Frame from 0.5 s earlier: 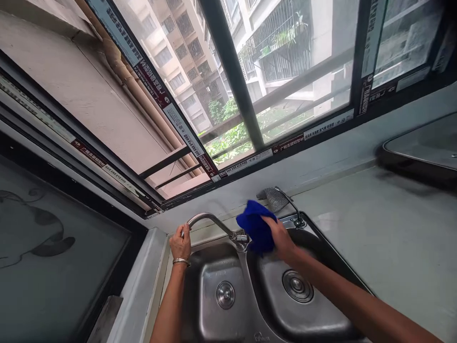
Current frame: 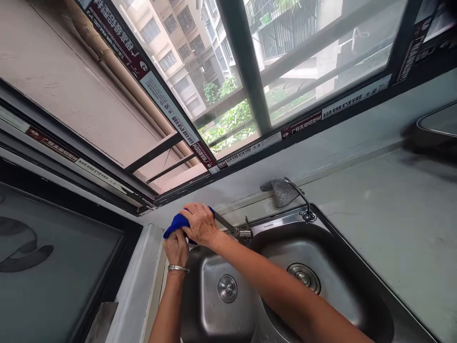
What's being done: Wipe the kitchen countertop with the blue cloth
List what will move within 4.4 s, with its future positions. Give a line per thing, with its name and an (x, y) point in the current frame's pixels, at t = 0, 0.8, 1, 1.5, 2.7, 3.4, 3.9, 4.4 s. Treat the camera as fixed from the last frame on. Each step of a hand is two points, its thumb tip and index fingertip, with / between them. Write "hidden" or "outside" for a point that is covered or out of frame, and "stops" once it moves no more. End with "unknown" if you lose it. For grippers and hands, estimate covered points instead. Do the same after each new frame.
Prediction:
blue cloth: (179, 223) (232, 223) (223, 212) (193, 218) (306, 302) (331, 287) outside (329, 335)
right hand: (180, 228)/(178, 215) (231, 226)/(232, 220) (221, 225)/(222, 213) (194, 235)/(179, 218) (293, 275)/(290, 277) (337, 261)/(361, 282) (351, 284)/(331, 303) (385, 293)/(398, 312)

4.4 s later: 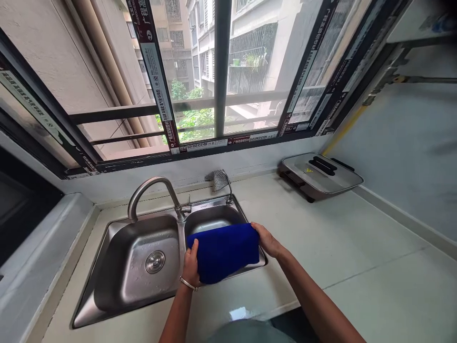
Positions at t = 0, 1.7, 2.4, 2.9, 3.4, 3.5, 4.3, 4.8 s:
blue cloth: (225, 252) (292, 230) (256, 186) (252, 205) (277, 247) (289, 257) (253, 210) (244, 200)
right hand: (251, 223)/(254, 233) (276, 234)/(281, 221) (243, 187)/(250, 181) (241, 216)/(240, 202) (275, 262)/(265, 246) (287, 272)/(274, 255) (248, 214)/(242, 203) (239, 207)/(234, 197)

